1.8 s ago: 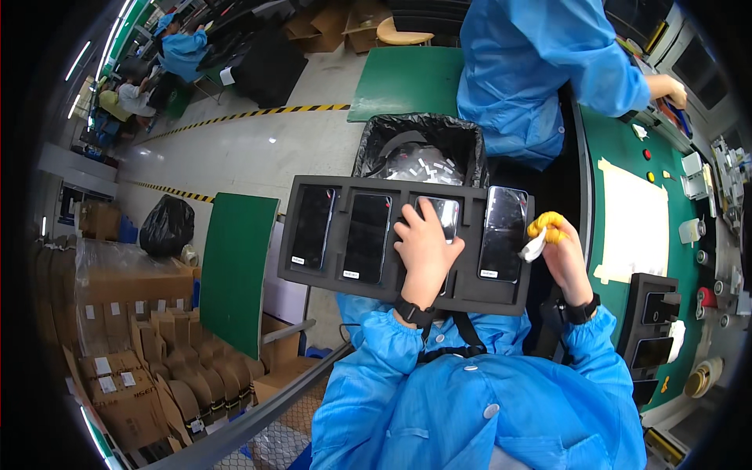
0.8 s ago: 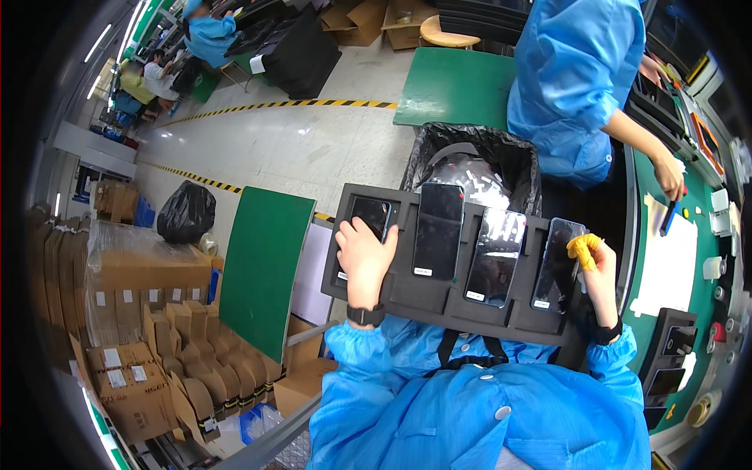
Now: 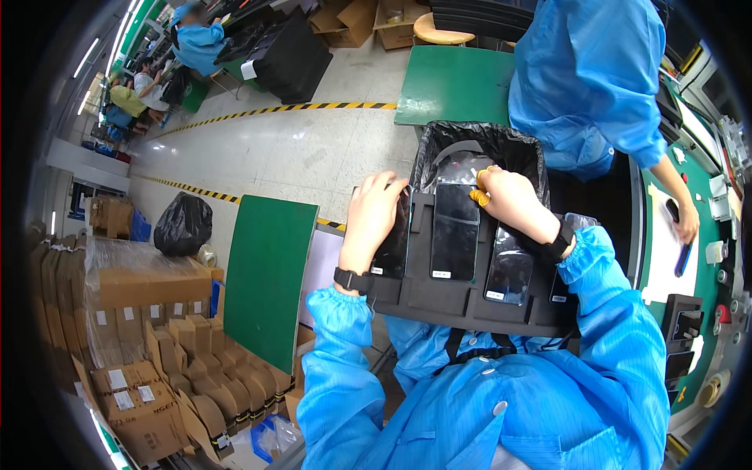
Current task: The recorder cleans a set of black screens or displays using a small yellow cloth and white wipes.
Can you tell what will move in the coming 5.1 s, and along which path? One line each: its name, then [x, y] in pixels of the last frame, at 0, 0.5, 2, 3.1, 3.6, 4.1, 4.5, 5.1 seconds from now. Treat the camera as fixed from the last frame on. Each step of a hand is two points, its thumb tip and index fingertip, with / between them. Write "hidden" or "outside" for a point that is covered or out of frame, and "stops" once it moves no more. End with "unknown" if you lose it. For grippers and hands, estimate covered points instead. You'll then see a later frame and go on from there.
white wipe: [483, 188] hidden hidden [566, 268] [561, 238] [549, 287] [565, 283] [554, 290]
clear protective films: hidden [409, 287] [571, 327] hidden hidden hidden hidden hidden
left hand: [398, 197]/[393, 180] [378, 348]/[381, 341] [532, 371]/[545, 361] [497, 312]/[506, 298] [514, 339]/[523, 336] stops
right hand: [473, 195]/[485, 190] [446, 320]/[444, 304] [557, 365]/[566, 348] [568, 285]/[562, 271] [570, 258]/[563, 246] [563, 296]/[559, 285] [574, 290]/[569, 276] [564, 302]/[556, 290]

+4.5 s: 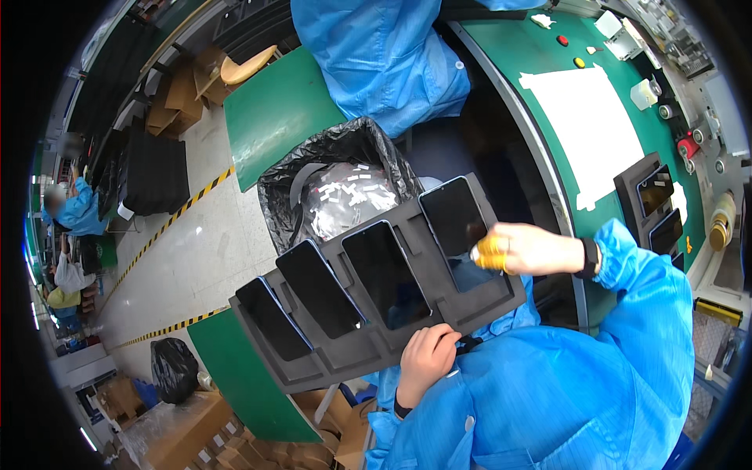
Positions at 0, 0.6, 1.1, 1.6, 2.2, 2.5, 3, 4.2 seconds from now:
white wipe: [475, 254] [463, 274] [454, 273] [466, 209] [446, 151] [426, 237] [377, 274] [349, 309]
right hand: [490, 255]/[475, 245] [482, 278]/[465, 273] [469, 275]/[455, 269] [480, 222]/[470, 213] [453, 165]/[447, 154] [440, 242]/[426, 232] [404, 279]/[391, 275] [370, 310]/[360, 306]

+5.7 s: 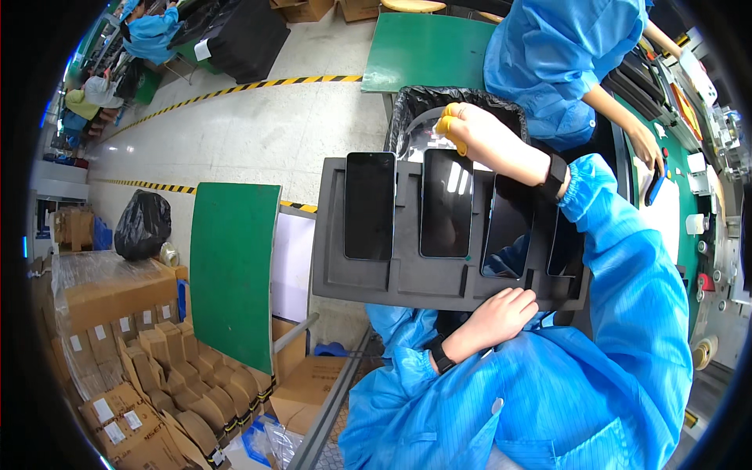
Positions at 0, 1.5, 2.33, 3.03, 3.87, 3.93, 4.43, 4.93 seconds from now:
white wipe: [438, 128] [427, 251] [457, 185] [432, 273] [370, 261] [365, 249] [356, 159] [352, 169]
left hand: [523, 318]/[526, 312] [524, 313]/[526, 308] [523, 316]/[525, 311] [523, 315]/[524, 310] [496, 312]/[493, 310] [496, 313]/[493, 311] [499, 310]/[496, 309] [500, 308]/[497, 307]
right hand: [450, 156]/[443, 147] [452, 264]/[449, 256] [471, 205]/[459, 195] [448, 273]/[436, 266] [392, 273]/[383, 263] [384, 250]/[377, 239] [369, 180]/[361, 174] [368, 182]/[365, 177]

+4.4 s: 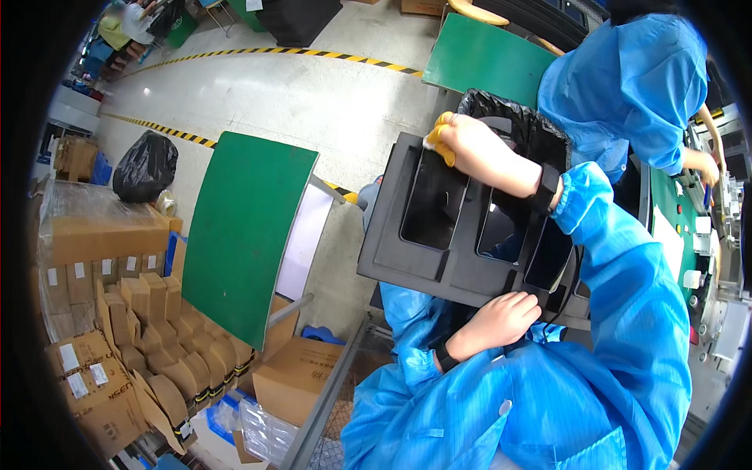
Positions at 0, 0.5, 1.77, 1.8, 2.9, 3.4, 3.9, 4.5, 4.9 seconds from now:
white wipe: [430, 141] [427, 150] [451, 130] [452, 133] [445, 137] [406, 233] [442, 233] [623, 275] [599, 301]
black foam tray: [526, 237] [524, 237] [527, 240] [526, 239] [534, 238] [536, 237] [536, 246] [561, 253] [563, 269]
black phone screen: [435, 197] [435, 197] [435, 197] [435, 197] [435, 197] [435, 197] [435, 197] [428, 195] [454, 207]
black phone screen: [610, 230] [610, 230] [610, 230] [610, 230] [610, 230] [610, 230] [610, 230] [595, 257] [602, 271]
left hand: [528, 319]/[528, 317] [530, 316]/[529, 315] [532, 313]/[530, 312] [532, 313]/[529, 313] [529, 315]/[526, 314] [530, 314]/[527, 313] [528, 313]/[526, 312] [365, 227]/[352, 212] [372, 223]/[364, 194]
right hand: [439, 166]/[431, 157] [441, 167]/[438, 161] [467, 151]/[453, 143] [466, 150]/[454, 141] [456, 156]/[448, 150] [425, 251]/[422, 244] [468, 243]/[459, 239] [627, 271]/[625, 264] [604, 300]/[605, 291]

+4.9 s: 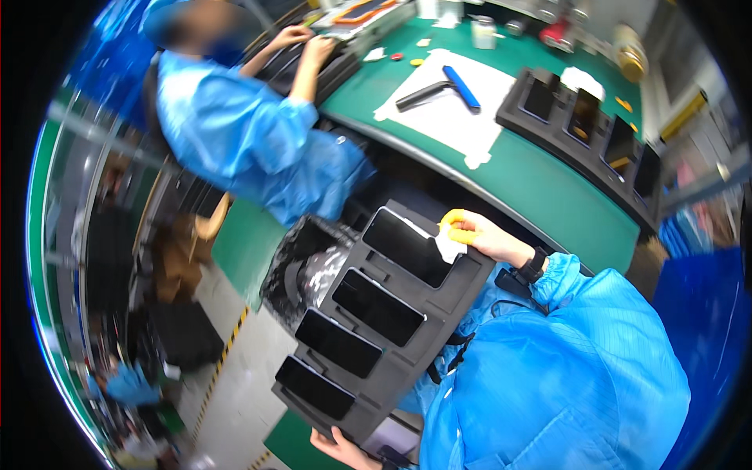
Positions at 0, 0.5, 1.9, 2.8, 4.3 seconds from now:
white wipe: [449, 243] [619, 277] hidden hidden hidden
black foam tray: [374, 324] [527, 243] [517, 198] stops
black phone screen: [315, 387] [408, 196] [501, 145] stops
black phone screen: [338, 343] [492, 203] [553, 171] stops
black phone screen: [377, 307] [570, 231] [582, 218] stops
black phone screen: [408, 247] [625, 240] [618, 249] stops
black phone screen: hidden [359, 410] [359, 410] [337, 366] [335, 353]
black phone screen: hidden [368, 371] [375, 321] [361, 305] [358, 308]
black phone screen: hidden [385, 326] [403, 274] [402, 270] [385, 261]
left hand: [324, 422]/[307, 418] [356, 249]/[343, 219] [357, 311]/[344, 299] [337, 340]/[321, 331] [306, 377]/[296, 373]
right hand: [449, 236]/[441, 230] [627, 274]/[627, 265] [390, 260]/[381, 248] [376, 254]/[370, 240] [351, 295]/[349, 289]

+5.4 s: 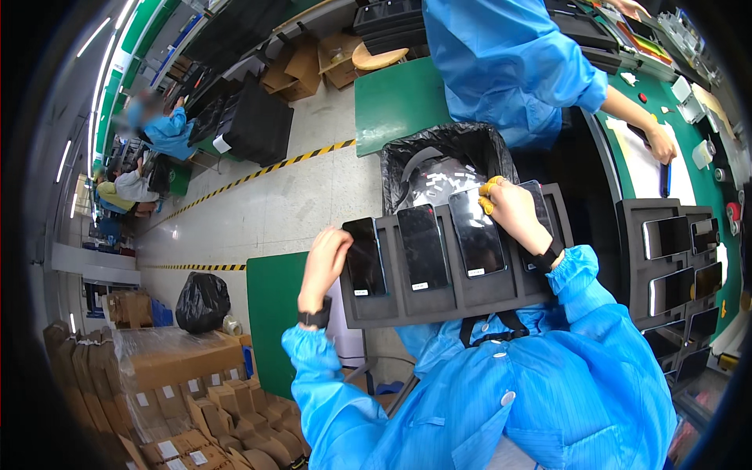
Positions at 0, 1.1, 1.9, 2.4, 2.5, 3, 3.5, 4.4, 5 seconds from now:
white wipe: hidden hidden hidden [579, 258] [572, 254] [567, 259] [567, 267] [555, 282] [723, 177]
black foam tray: [456, 254] [456, 254] [456, 254] [456, 254] [456, 254] [456, 254] [456, 254] [456, 254] [484, 254]
clear protective films: hidden [424, 271] [523, 310] [472, 205] [460, 172] hidden hidden hidden hidden
left hand: [346, 247]/[345, 244] [398, 268]/[417, 253] [499, 359]/[519, 351] [442, 152]/[453, 137] [437, 126]/[443, 116] [484, 165]/[489, 153] [549, 278]/[557, 268] [521, 298]/[537, 309] [500, 289]/[512, 276]
right hand: [482, 200]/[483, 189] [549, 197]/[543, 180] [547, 314]/[547, 302] [583, 253]/[572, 227] [579, 255]/[572, 222] [571, 270]/[575, 232] [568, 278]/[573, 263] [574, 288]/[561, 274] [725, 180]/[723, 177]

